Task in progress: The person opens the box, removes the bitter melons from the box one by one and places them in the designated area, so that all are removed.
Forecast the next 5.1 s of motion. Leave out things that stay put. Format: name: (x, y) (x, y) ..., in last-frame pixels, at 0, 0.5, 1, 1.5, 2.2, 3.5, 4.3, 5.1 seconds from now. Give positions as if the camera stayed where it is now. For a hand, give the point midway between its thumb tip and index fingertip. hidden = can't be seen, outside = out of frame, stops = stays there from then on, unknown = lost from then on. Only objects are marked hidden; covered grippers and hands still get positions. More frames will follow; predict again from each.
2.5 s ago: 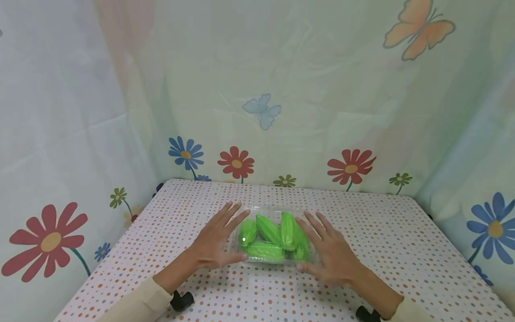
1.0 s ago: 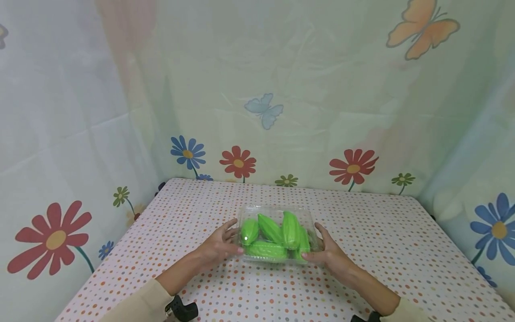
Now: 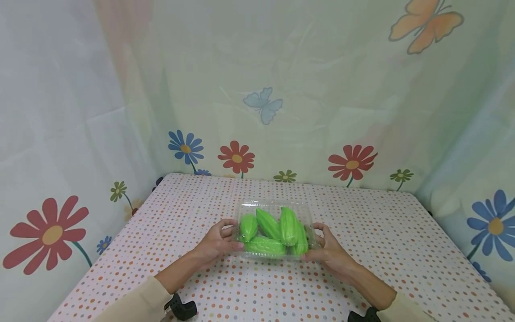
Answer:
left hand: (253, 233) (254, 238) (253, 240) (252, 244) (253, 238) (248, 204) (249, 192) (255, 195)
right hand: (317, 238) (317, 241) (317, 244) (317, 252) (314, 248) (324, 210) (323, 183) (323, 163)

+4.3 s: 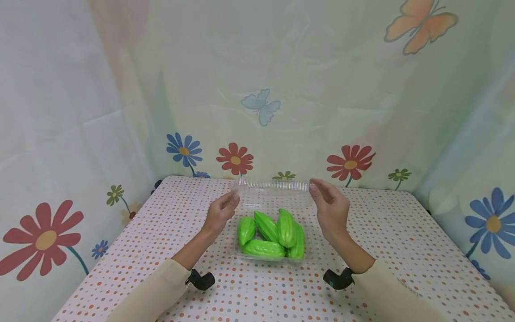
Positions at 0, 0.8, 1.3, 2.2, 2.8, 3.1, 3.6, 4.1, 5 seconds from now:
left hand: (248, 194) (254, 197) (254, 203) (248, 209) stops
right hand: (322, 184) (322, 164) (318, 167) (308, 186) (307, 197) (307, 199) (309, 196) (305, 198) (286, 214)

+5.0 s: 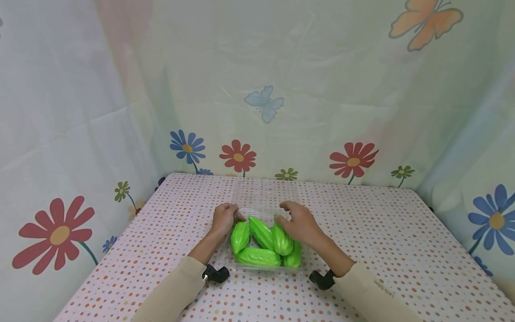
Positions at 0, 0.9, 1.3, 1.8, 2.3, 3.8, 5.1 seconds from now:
green bitter melon: (282, 238) (280, 235) (279, 234) (277, 234) (276, 232) (278, 224) (287, 219)
right hand: (289, 211) (284, 223) (283, 224) (282, 223) (281, 222) (282, 216) (291, 210)

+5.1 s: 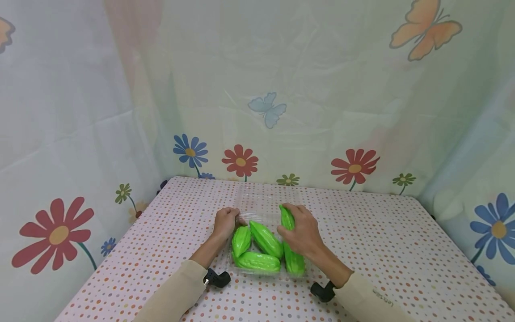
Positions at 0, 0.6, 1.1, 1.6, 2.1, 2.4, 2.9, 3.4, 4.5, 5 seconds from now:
green bitter melon: (289, 223) (293, 220) (297, 217) (301, 217) (306, 216) (308, 215) (314, 216) (316, 219) (315, 224) (315, 227)
right hand: (292, 215) (296, 212) (301, 210) (305, 208) (310, 207) (313, 206) (318, 206) (321, 207) (322, 213) (320, 217)

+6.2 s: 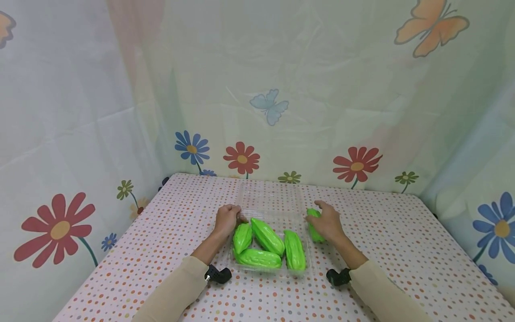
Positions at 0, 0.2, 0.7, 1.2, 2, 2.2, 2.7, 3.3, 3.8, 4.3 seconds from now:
right hand: (323, 208) (324, 206) (326, 207) (320, 208) (308, 212) (305, 214) (292, 214) (278, 224) (275, 225) (273, 227)

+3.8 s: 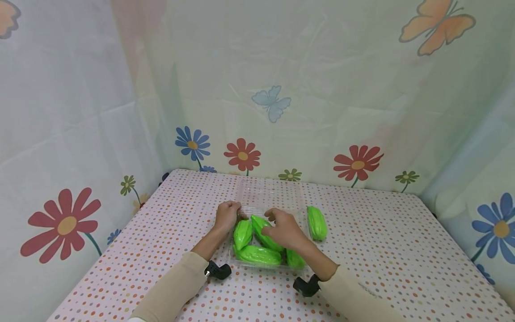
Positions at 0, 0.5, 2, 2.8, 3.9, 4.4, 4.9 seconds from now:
green bitter melon: (266, 233) (265, 231) (263, 230) (263, 227) (264, 221) (266, 218) (272, 216)

